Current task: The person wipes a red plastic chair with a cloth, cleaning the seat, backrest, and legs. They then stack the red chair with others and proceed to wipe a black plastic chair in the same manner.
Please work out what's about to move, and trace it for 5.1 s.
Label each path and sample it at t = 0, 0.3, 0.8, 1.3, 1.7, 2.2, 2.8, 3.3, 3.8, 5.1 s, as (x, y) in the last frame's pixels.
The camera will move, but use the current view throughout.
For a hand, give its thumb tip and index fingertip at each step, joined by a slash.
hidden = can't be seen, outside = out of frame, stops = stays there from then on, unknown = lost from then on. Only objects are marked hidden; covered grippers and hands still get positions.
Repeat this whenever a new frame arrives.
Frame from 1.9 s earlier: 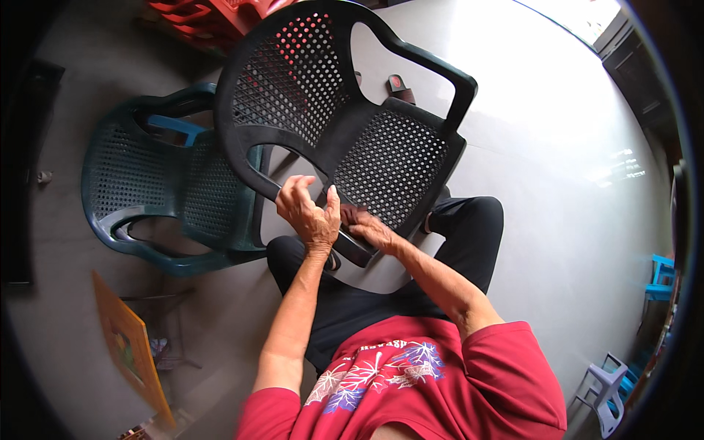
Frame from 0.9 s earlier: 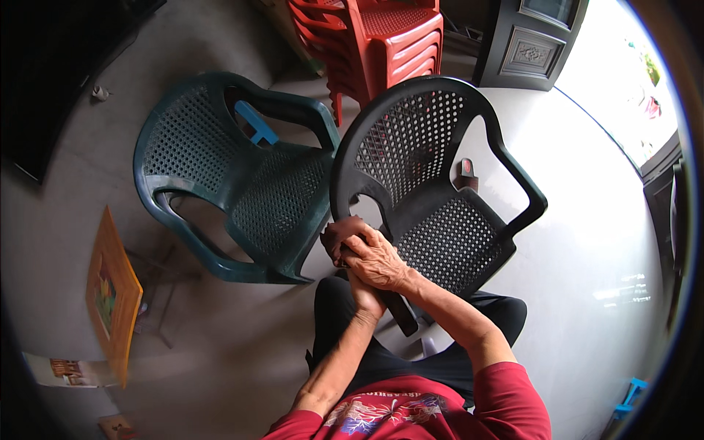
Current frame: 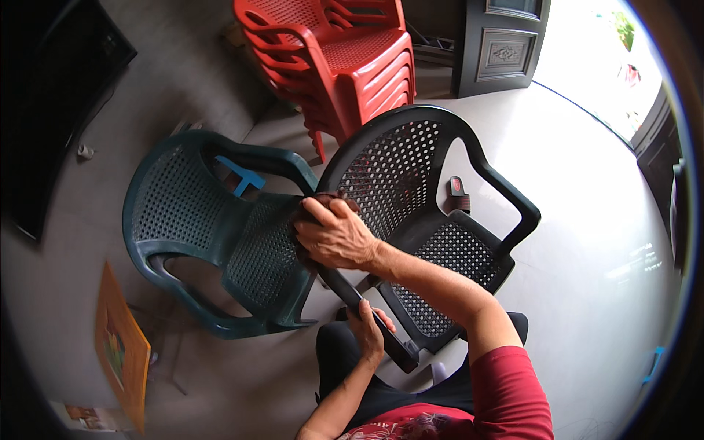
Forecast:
brown cloth: (321, 218) (376, 121) (428, 122) (418, 162) (426, 219) (322, 205) (386, 248) (340, 167) (370, 187) (414, 225)
right hand: (314, 238)/(307, 225) (375, 137)/(381, 105) (386, 148)/(418, 129) (393, 166)/(425, 148) (421, 219)/(434, 210) (322, 226)/(324, 199) (381, 251)/(393, 234) (330, 208)/(329, 183) (355, 207)/(367, 190) (417, 233)/(418, 223)

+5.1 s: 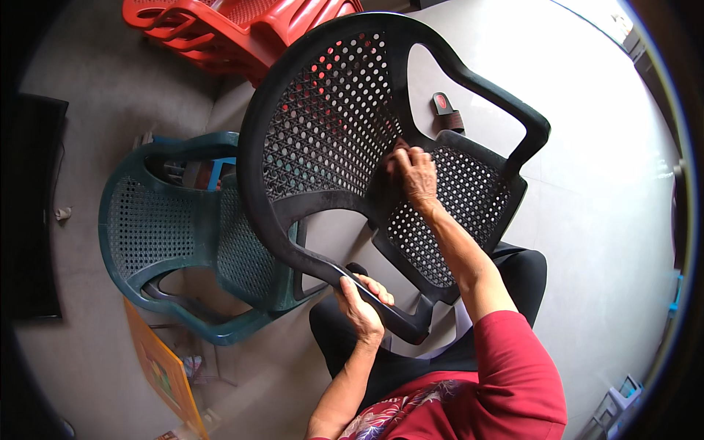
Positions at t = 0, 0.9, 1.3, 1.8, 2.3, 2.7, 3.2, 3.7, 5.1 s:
black plastic chair: (391, 181) (390, 190) (398, 196) (400, 199) (421, 196) (415, 201) (417, 197) (421, 191) (403, 191)
brown cloth: (396, 159) (410, 303) (327, 260) (379, 317) (287, 45) (381, 40) (514, 106) (408, 49) (488, 156)
left hand: (339, 278)/(361, 278) (327, 275)/(355, 249) (345, 282)/(372, 248) (251, 196)/(243, 177) (283, 133)/(272, 133) (285, 148)/(260, 141) (278, 144)/(252, 135) (279, 152)/(253, 141) (252, 156)/(221, 144)
right hand: (403, 168)/(400, 157) (415, 323)/(414, 314) (334, 273)/(325, 250) (398, 331)/(382, 318) (281, 112)/(273, 72) (385, 66)/(388, 40) (518, 116)/(522, 108) (395, 57)/(400, 51) (468, 162)/(477, 157)

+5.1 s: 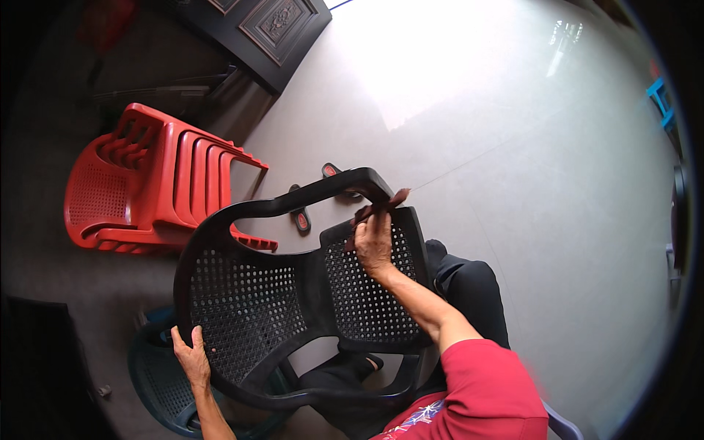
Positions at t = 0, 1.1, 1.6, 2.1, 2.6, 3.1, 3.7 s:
black plastic chair: (313, 291) (326, 294) (324, 299) (319, 306) (321, 297) (317, 302) (310, 309)
brown cloth: (376, 211) (418, 221) (403, 216) (427, 311) (397, 246) (378, 286) (431, 279)
left hand: (197, 327)/(180, 323) (415, 388)/(400, 376) (411, 386)/(397, 380) (415, 378)/(399, 373) (416, 384)/(401, 379) (416, 383)/(400, 377) (418, 372)/(400, 375)
right hand: (361, 230)/(366, 219) (414, 238)/(413, 221) (391, 254)/(397, 228) (420, 328)/(423, 308) (395, 245)/(391, 233) (378, 308)/(363, 302) (430, 292)/(431, 286)

